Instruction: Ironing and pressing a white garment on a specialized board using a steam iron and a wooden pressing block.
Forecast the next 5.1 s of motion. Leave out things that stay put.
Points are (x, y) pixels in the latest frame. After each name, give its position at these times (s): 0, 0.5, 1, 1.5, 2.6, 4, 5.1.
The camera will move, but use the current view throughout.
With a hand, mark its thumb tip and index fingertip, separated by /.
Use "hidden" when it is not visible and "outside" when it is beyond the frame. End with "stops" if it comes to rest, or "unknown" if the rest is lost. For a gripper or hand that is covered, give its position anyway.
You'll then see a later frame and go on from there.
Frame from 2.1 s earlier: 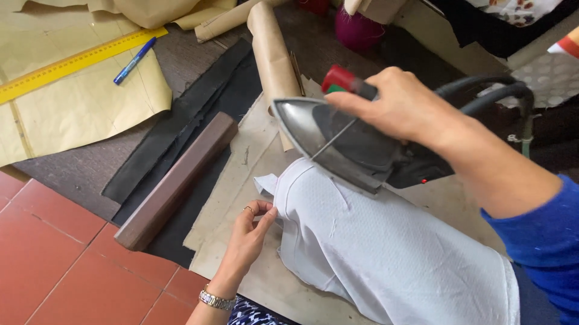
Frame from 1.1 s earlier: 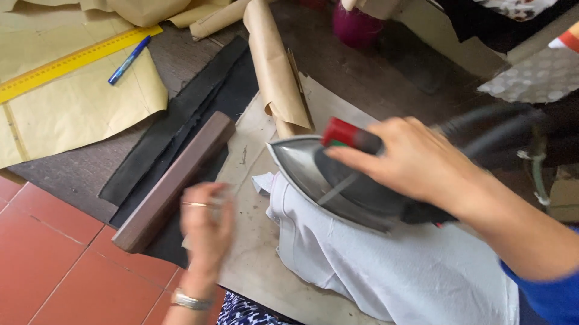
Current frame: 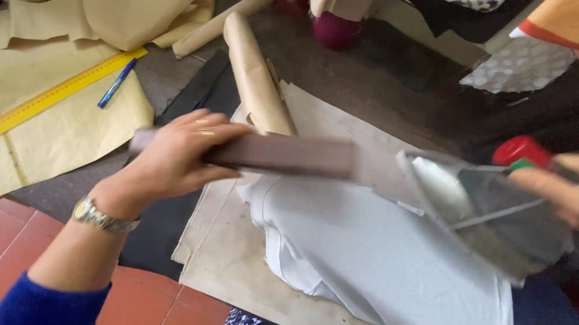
steam iron with red-capped handle: (493, 212) (470, 168) (463, 178) (476, 182) (498, 189) outside outside
brown wooden pressing block: (244, 153) (303, 163) (164, 177) (243, 170) stops
white garment: (380, 253) (380, 253) (380, 253) (380, 253) (367, 237) (309, 238) (348, 234)
left hand: (242, 179)/(249, 133) (285, 191)/(296, 160) (160, 201)/(142, 180) (239, 172)/(249, 167) (318, 145)/(306, 153) (214, 202)/(232, 189) (248, 202)/(250, 190)
right hand: (503, 179)/(520, 201) (468, 140)/(485, 162) (452, 156)/(474, 175) (495, 158)/(487, 166) (540, 247)/(534, 238) outside outside

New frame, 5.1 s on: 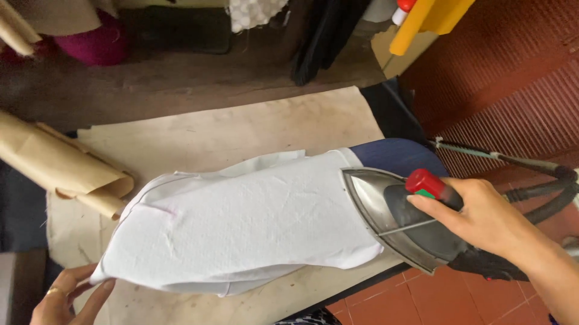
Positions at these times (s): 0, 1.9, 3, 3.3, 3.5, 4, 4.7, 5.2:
steam iron with red-capped handle: (425, 221) (385, 204) (329, 110) (315, 110) stops
brown wooden pressing block: (16, 289) outside (366, 173) outside outside outside stops
white garment: (240, 224) (259, 221) (259, 221) (259, 221) (259, 221) (271, 241) (276, 228) (266, 218)
left hand: (111, 284)/(105, 270) (54, 308)/(12, 266) (284, 240)/(287, 193) outside outside (111, 303)/(138, 280) (103, 208)/(111, 212) (111, 237)/(110, 216)
right hand: (412, 198)/(448, 216) (373, 192)/(389, 190) (299, 89)/(331, 91) (285, 92)/(311, 96) (289, 85)/(304, 90) (360, 159)/(357, 144) (380, 119)/(383, 112) (403, 257)/(392, 253)

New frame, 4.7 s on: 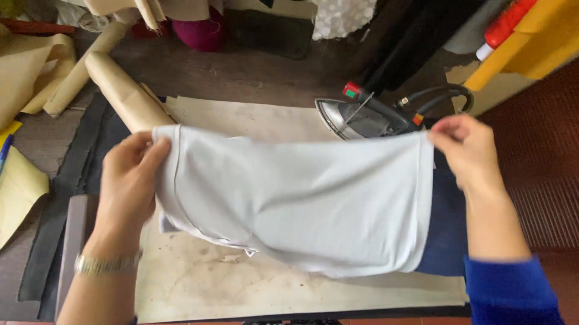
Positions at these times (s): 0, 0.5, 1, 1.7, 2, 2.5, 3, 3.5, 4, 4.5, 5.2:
steam iron with red-capped handle: (366, 116) (366, 116) (366, 116) (366, 116) (359, 113) (418, 83) (489, 237) (458, 208) (485, 264) (402, 224) (196, 188)
white garment: (294, 199) (290, 192) (293, 206) (293, 188) (294, 183) (292, 191) (286, 193) (280, 189) (283, 195) (259, 211) (258, 229)
left hand: (167, 141)/(171, 147) (164, 169)/(169, 154) (174, 195)/(178, 169) (172, 199)/(173, 176) (176, 205)/(170, 184) (177, 210)/(172, 182) (175, 206)/(171, 182) (176, 204)/(174, 181) (164, 202)/(161, 182) (165, 201)/(163, 186) (38, 264)/(35, 252)
right hand: (429, 138)/(433, 131) (416, 283)/(406, 277) (425, 295)/(424, 280) (387, 100)/(393, 82) (341, 92)/(357, 82) (413, 67)/(428, 68) (505, 215)/(529, 237) (461, 168)/(486, 202) (498, 257)/(509, 254) (398, 206)/(417, 208) (154, 174)/(207, 165)

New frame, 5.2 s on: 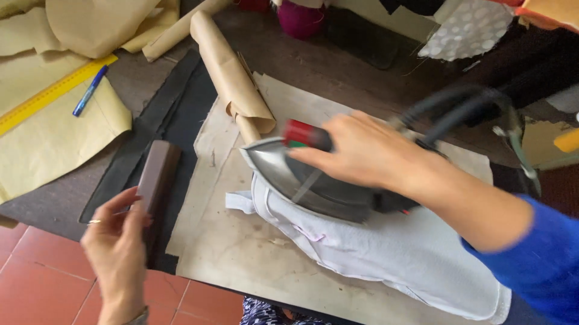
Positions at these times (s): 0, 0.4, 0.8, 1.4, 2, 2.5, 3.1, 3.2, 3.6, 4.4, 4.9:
steam iron with red-capped handle: (321, 179) (298, 187) (460, 250) (547, 212) (446, 154) (446, 143) stops
white garment: (371, 246) (371, 246) (371, 246) (417, 222) (401, 197) (415, 213) (418, 219) (413, 218) (414, 199) (393, 207) (430, 203)
left hand: (139, 203)/(137, 190) (119, 213)/(117, 203) (164, 205)/(142, 190) (261, 178)/(254, 169) (260, 187)/(252, 177) (265, 176)/(259, 159) (288, 177)/(291, 168) (288, 187)/(292, 172) (329, 123)/(325, 103) (288, 155)/(293, 140) (275, 158)/(279, 146)
right hand: (290, 154)/(343, 160) (270, 177)/(311, 173) (463, 247)/(490, 239) (558, 175)/outside (437, 124)/(455, 142) (470, 159)/(468, 158) (507, 233)/(512, 235) (505, 234)/(508, 237) (524, 185)/(524, 187) (441, 308)/(432, 301) outside

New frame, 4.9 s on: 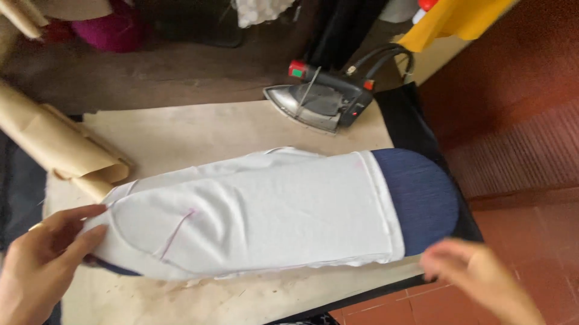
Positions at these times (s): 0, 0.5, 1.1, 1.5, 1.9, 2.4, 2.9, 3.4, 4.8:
steam iron with red-capped handle: (318, 99) (318, 99) (321, 101) (410, 63) (434, 233) (398, 191) (431, 231) (362, 217) hidden
white garment: (249, 215) (242, 218) (244, 215) (243, 225) (234, 219) (240, 223) (236, 221) (241, 226) (262, 219)
left hand: (101, 228)/(104, 209) (90, 231)/(83, 213) (96, 239)/(89, 218) (97, 237)/(90, 218) (92, 231)/(89, 211) (91, 231)/(86, 213) (86, 234)/(82, 217) (87, 237)/(84, 219) (56, 227)/(69, 224)
right hand: (427, 254)/(420, 262) (332, 84)/(335, 63) (304, 83)/(313, 81) outside/(431, 40) (453, 230)/(449, 208) (391, 167)/(415, 183) (432, 219)/(445, 232) (351, 218)/(375, 210) unknown

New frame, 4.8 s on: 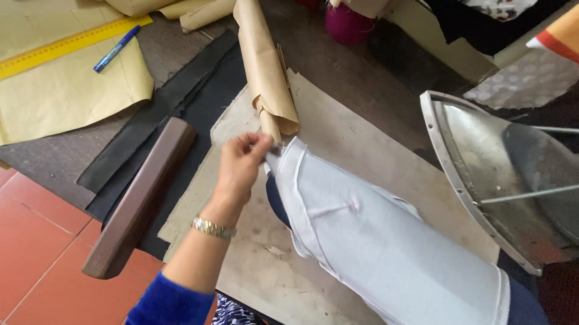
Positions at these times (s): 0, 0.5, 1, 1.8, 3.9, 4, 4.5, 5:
steam iron with red-capped handle: hidden hidden hidden (329, 172) hidden (524, 194) (425, 156) (413, 150)
brown wooden pressing block: (140, 197) (140, 197) (140, 197) (140, 197) (237, 186) (186, 188) (163, 192) (187, 198)
white garment: (385, 244) (377, 234) (368, 229) (371, 236) (371, 236) (371, 236) (371, 236) (365, 242)
left hand: (273, 137)/(273, 140) (288, 181)/(263, 174) (266, 182)/(257, 178) (213, 194)/(199, 174) (242, 208)/(242, 161) (196, 206)/(181, 165) (172, 193)/(151, 166) (289, 226)/(294, 229)

